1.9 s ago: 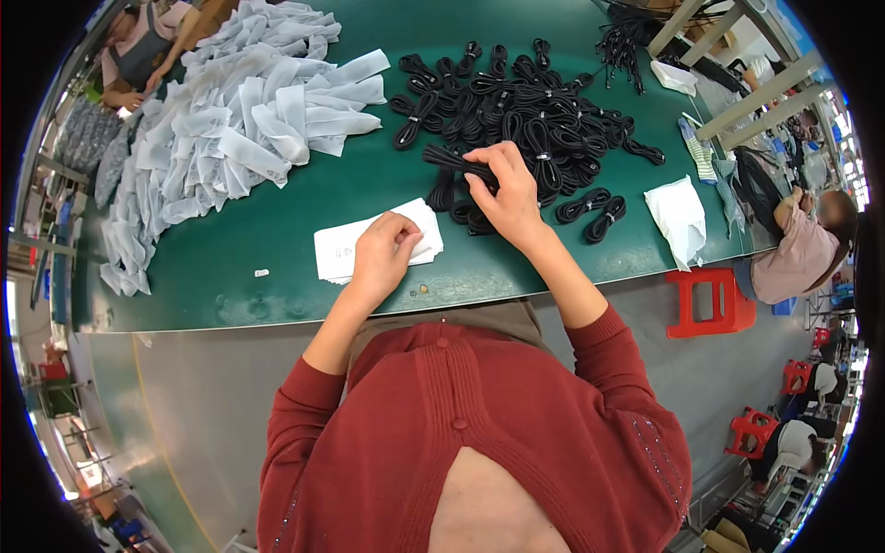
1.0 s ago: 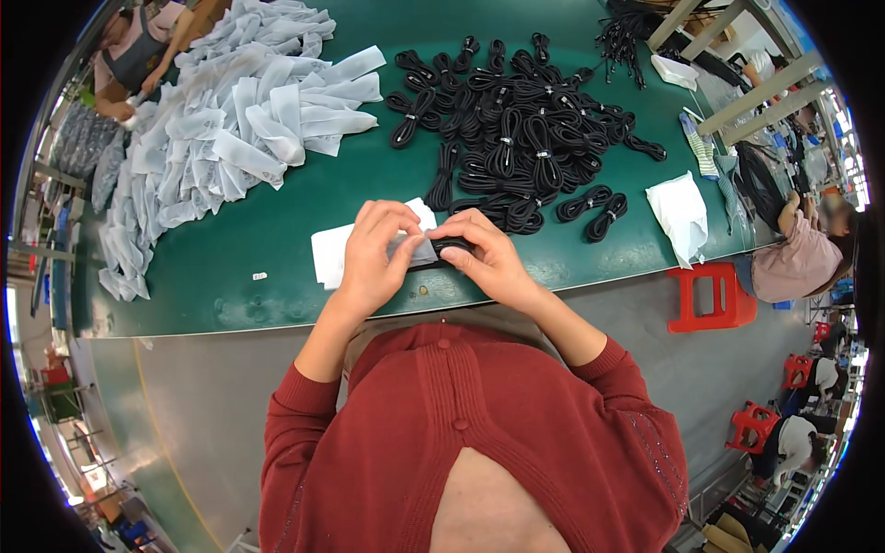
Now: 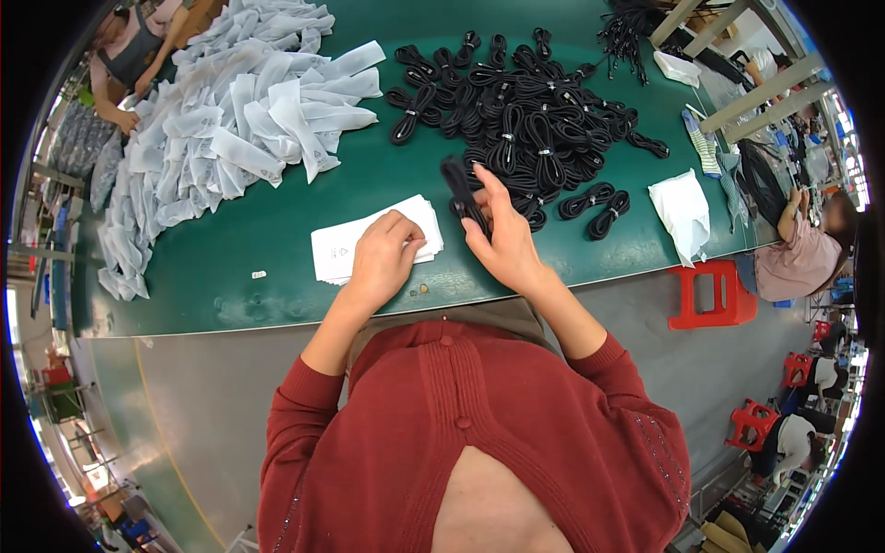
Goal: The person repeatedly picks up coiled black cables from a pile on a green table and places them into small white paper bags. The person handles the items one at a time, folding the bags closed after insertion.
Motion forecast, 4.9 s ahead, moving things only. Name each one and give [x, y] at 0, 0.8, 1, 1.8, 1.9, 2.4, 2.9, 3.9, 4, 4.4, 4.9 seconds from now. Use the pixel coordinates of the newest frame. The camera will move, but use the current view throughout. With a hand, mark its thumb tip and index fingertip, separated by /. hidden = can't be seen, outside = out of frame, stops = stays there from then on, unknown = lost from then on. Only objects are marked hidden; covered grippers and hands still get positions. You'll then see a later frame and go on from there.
coiled black cable: [466, 198] [454, 249] [451, 245] [441, 242] [440, 245] hidden hidden hidden hidden hidden hidden
coiled black cable: hidden [491, 205] [491, 205] [491, 205] [491, 205] [497, 210] [502, 216] [473, 221] [472, 224] [458, 247] [444, 235]
small white paper bag: [375, 241] [375, 241] [373, 240] [379, 224] [382, 220] [363, 178] [280, 165] stops
left hand: [419, 242]/[414, 234] [405, 237]/[403, 234] [398, 234]/[396, 232] [407, 247]/[403, 243] [408, 246]/[403, 241] [313, 152]/[336, 143] [417, 238]/[415, 226] [415, 235]/[410, 231] [411, 234]/[406, 230] [421, 246]/[421, 242] [418, 228]/[412, 225]
right hand: [466, 224]/[471, 176] [463, 245]/[459, 239] [468, 239]/[465, 235] [454, 246]/[460, 235] [448, 246]/[457, 235] [463, 232]/[467, 216] [518, 226]/[517, 203] [492, 230]/[501, 221] [490, 233]/[498, 227] [481, 235]/[484, 238] [453, 251]/[449, 224]

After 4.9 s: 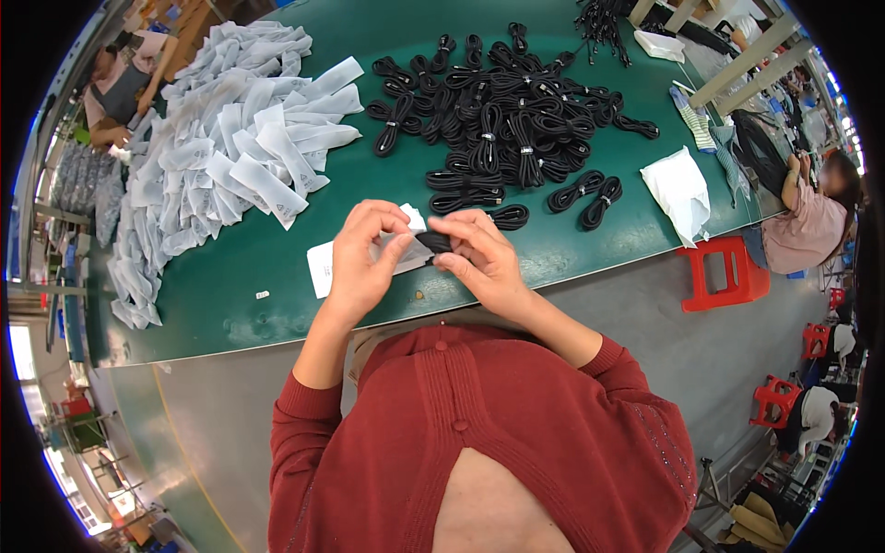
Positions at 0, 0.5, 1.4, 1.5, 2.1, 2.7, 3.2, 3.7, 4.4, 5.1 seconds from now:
coiled black cable: [495, 217] [487, 222] [454, 236] [450, 242] [447, 265] [421, 256] hidden hidden hidden hidden
coiled black cable: [466, 199] [466, 199] [466, 199] [466, 199] [466, 199] [466, 199] [464, 199] [458, 216] [445, 261] hidden
small white paper bag: [384, 252] [279, 137] [265, 151] [265, 151] [265, 151] [265, 151] hidden hidden hidden hidden
small white paper bag: hidden [371, 251] [368, 251] [368, 252] [376, 253] [376, 267] [281, 141] [316, 142] stops
small white paper bag: hidden hidden hidden hidden hidden hidden [370, 251] [369, 252] [379, 236] [271, 168]
left hand: [406, 238]/[399, 235] [259, 129]/[268, 126] [406, 249]/[401, 244] [400, 247]/[398, 245] [411, 261]/[409, 257] [388, 237]/[384, 237] [233, 145]/[228, 135] [410, 250]/[407, 244] [413, 260]/[410, 257] [230, 149]/[227, 140]
right hand: [442, 257]/[435, 231] [498, 238]/[502, 210] [462, 246]/[456, 221] [462, 253]/[453, 229] [457, 251]/[441, 251] [436, 258]/[425, 236] [481, 213]/[478, 192] [471, 225]/[477, 213] [454, 247]/[452, 258] [474, 203]/[471, 180]

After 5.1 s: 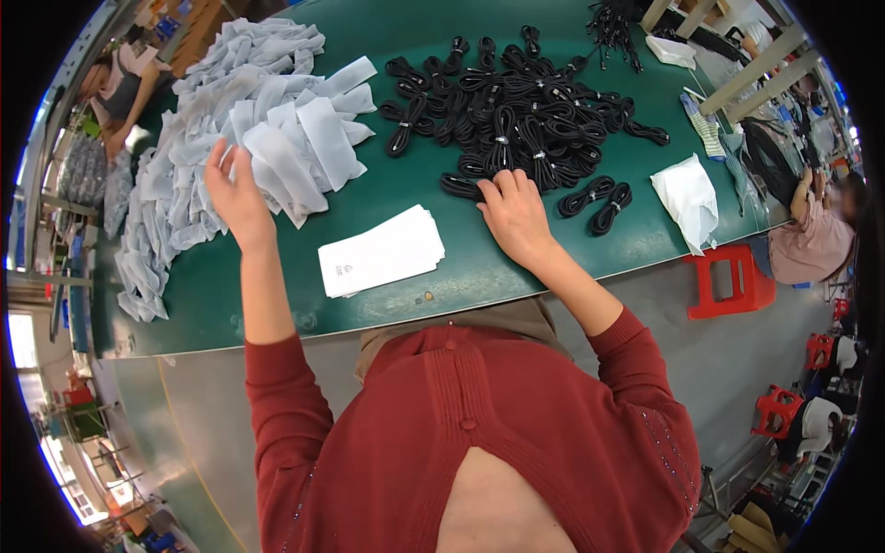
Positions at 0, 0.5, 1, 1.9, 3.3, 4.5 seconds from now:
coiled black cable: [474, 189] [456, 236] [457, 263] hidden hidden hidden
coiled black cable: [502, 140] [502, 140] [502, 140] [506, 141] [451, 258] hidden
small white paper bag: [283, 166] [293, 191] [293, 191] hidden hidden hidden
small white paper bag: [380, 252] [381, 253] [390, 259] [312, 191] stops
small white paper bag: hidden hidden hidden [382, 250] [387, 240] [351, 168]
left hand: [243, 146]/[239, 137] [420, 253]/[416, 250] [425, 257]/[423, 256] [408, 239]/[404, 223] [417, 252]/[415, 250] [292, 150]/[302, 137]
right hand: [485, 206]/[483, 183] [471, 247]/[470, 234] [463, 254]/[460, 252] [503, 161]/[509, 143] [461, 265]/[463, 249] [475, 192]/[479, 181]

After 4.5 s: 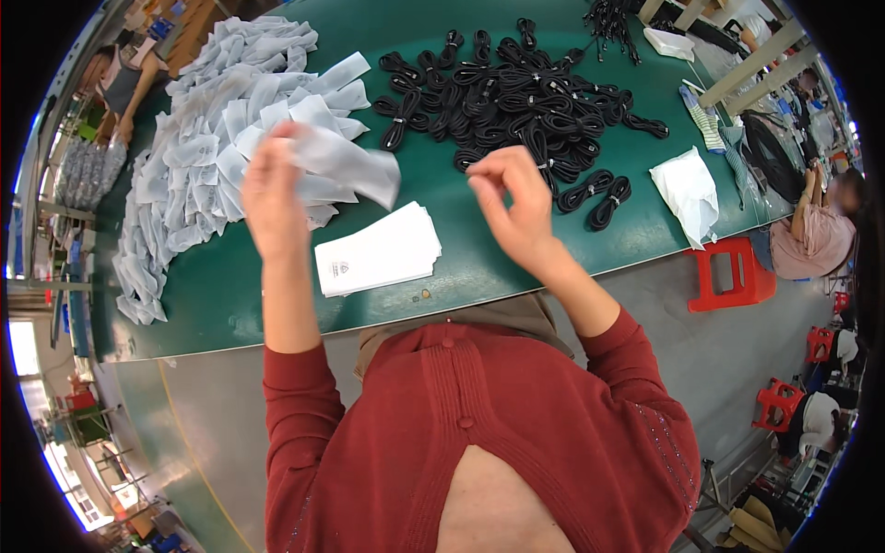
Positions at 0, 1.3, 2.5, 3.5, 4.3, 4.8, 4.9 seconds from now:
coiled black cable: [484, 162] [446, 248] hidden hidden hidden hidden hidden
coiled black cable: [398, 122] [398, 122] [463, 231] [455, 259] hidden hidden hidden
coiled black cable: [545, 165] [545, 165] [545, 165] [545, 165] [529, 166] [463, 231] [462, 240]
small white paper bag: [346, 165] [320, 137] hidden hidden hidden hidden hidden
small white paper bag: [378, 249] [391, 250] [313, 149] [313, 149] hidden hidden hidden
small white paper bag: hidden hidden [373, 248] [388, 258] [306, 151] stops
left hand: [285, 148]/[295, 135] [419, 242]/[417, 240] [413, 242]/[407, 240] [423, 253]/[418, 252] [363, 201]/[356, 183] [415, 245]/[412, 243] [414, 244]/[409, 243]
right hand: [472, 187]/[475, 176] [451, 251]/[440, 237] [473, 241]/[473, 227] [462, 242]/[457, 245] [533, 186]/[536, 154] [478, 251]/[464, 219] [478, 257]/[461, 228]

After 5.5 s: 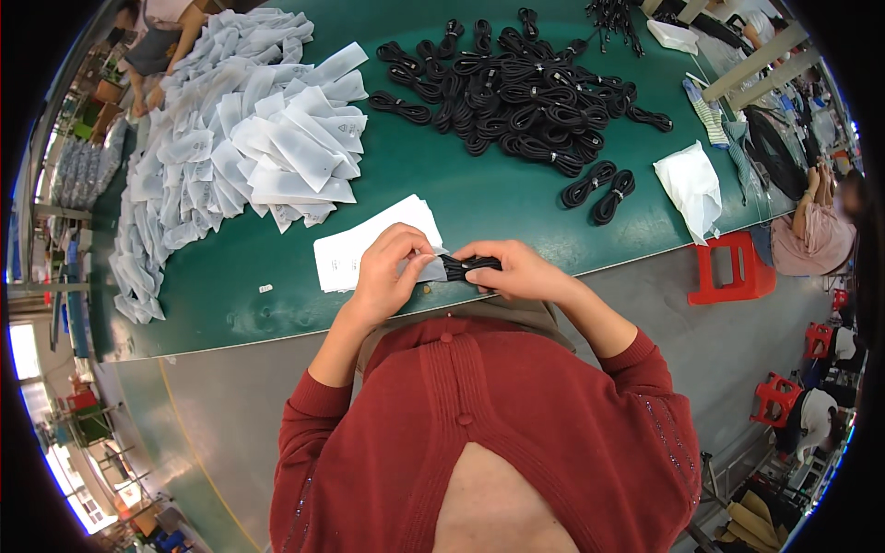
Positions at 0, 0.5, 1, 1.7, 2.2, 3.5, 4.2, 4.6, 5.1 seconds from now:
coiled black cable: [460, 267] [448, 249] [446, 219] [444, 210] hidden hidden hidden hidden hidden
coiled black cable: [588, 184] [588, 184] [588, 184] [588, 184] [588, 184] [588, 184] [584, 187] [494, 226] [458, 244]
small white paper bag: [394, 265] [386, 234] [434, 244] [445, 250] [468, 255] [461, 230] [298, 150] stops
left hand: [428, 256]/[425, 254] [424, 232]/[418, 230] [425, 195]/[437, 194] [418, 186]/[435, 186] [486, 260]/[477, 206] [462, 245]/[454, 191] [420, 254]/[415, 233] [416, 237]/[412, 234] [413, 235]/[410, 234]
right hand: [469, 275]/[452, 259] [443, 262]/[454, 236] [457, 232]/[465, 203] [462, 230]/[466, 221] [478, 204]/[484, 197] [478, 228]/[482, 222] [547, 209]/[569, 197] [509, 242]/[503, 222] [480, 255]/[467, 237]

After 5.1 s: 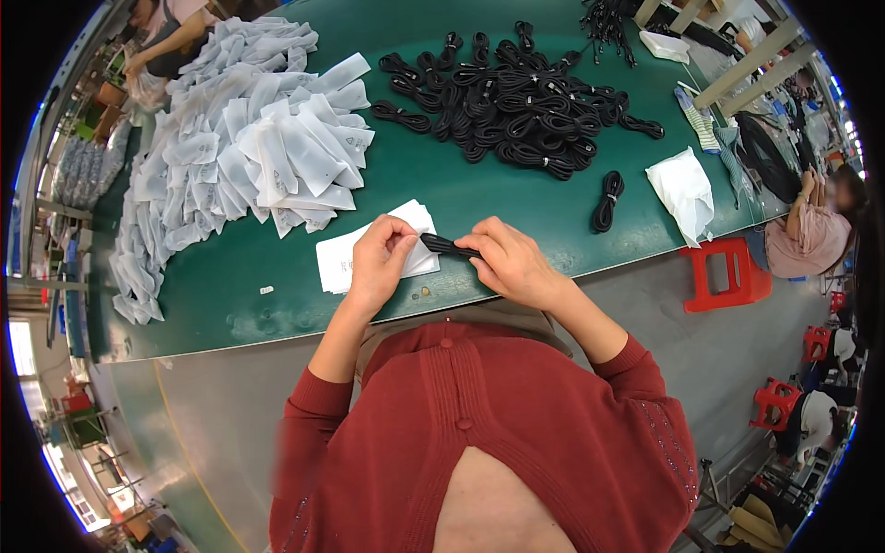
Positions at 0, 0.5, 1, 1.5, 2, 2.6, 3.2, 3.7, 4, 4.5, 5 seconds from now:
coiled black cable: [456, 247] [454, 243] [434, 248] hidden hidden hidden hidden hidden hidden hidden hidden
coiled black cable: [606, 202] [606, 202] [606, 202] [606, 202] [554, 210] [462, 234] [447, 248] hidden hidden hidden hidden
coiled black cable: [535, 160] [535, 160] [535, 160] [535, 160] [535, 160] [535, 160] [535, 160] [535, 160] [542, 180] [452, 242] [458, 261]
small white paper bag: [378, 246] [379, 242] [387, 229] [310, 117] [340, 108] stops
small white paper bag: hidden hidden hidden [377, 247] [377, 248] [375, 246] [383, 234] [335, 169] [297, 149] stops
left hand: [413, 240]/[410, 238] [410, 242]/[406, 237] [410, 241]/[409, 237] [249, 132]/[248, 120] [422, 252]/[420, 243] [410, 240]/[405, 236] [416, 246]/[412, 242] [282, 146]/[294, 140] [364, 206]/[358, 192] [406, 245]/[402, 242] [414, 253]/[413, 249]
right hand: [478, 258]/[465, 241] [474, 230]/[460, 239] [442, 265]/[438, 246] [580, 192]/[610, 172] [561, 227]/[561, 207] [470, 242]/[466, 224] [451, 232]/[443, 241] [531, 167]/[535, 146] [538, 184]/[543, 161] [466, 255]/[457, 235] [453, 249]/[445, 252]

